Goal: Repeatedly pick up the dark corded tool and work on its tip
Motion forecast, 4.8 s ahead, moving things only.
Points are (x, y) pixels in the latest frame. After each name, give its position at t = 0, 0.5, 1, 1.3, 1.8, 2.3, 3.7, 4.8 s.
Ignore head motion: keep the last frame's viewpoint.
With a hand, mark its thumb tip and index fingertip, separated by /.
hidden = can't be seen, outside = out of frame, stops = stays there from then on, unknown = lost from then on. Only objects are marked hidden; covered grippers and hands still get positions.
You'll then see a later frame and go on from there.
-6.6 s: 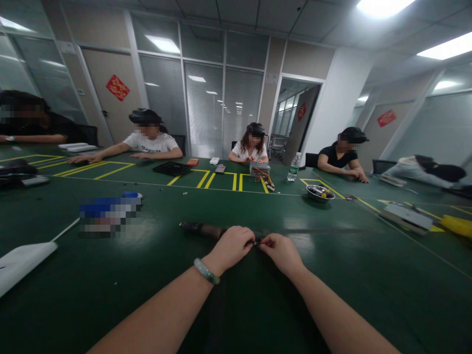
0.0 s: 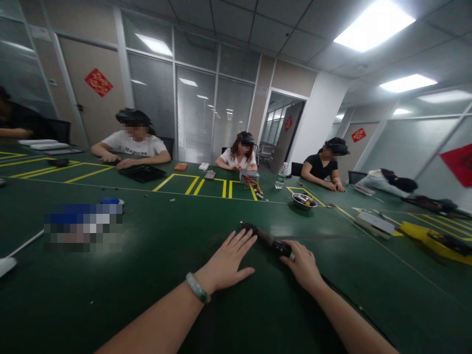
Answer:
dark corded rod-shaped tool: (267, 240) (215, 245) (215, 246) (208, 243) stops
left hand: (254, 271)/(257, 237) (244, 264)/(247, 231) (243, 258)/(244, 244) (235, 254)/(238, 243) (240, 252)/(240, 250) stops
right hand: (284, 256)/(282, 243) (248, 258)/(251, 233) (278, 247)/(273, 245) (264, 242)/(262, 238) (258, 246)/(259, 247) (249, 253)/(251, 252) stops

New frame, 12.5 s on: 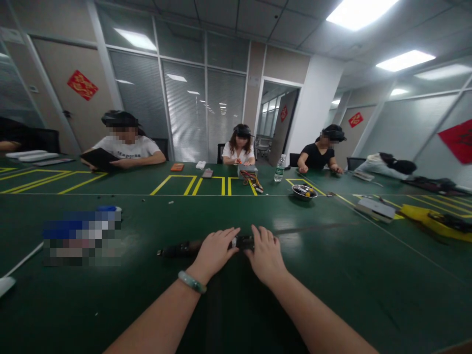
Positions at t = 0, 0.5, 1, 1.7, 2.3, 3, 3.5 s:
left hand: (236, 247)/(240, 228) (236, 255)/(239, 246) (242, 252)/(242, 251) stops
right hand: (248, 249)/(253, 230) (268, 238)/(269, 237) (267, 245)/(267, 247) (254, 251)/(253, 252) stops

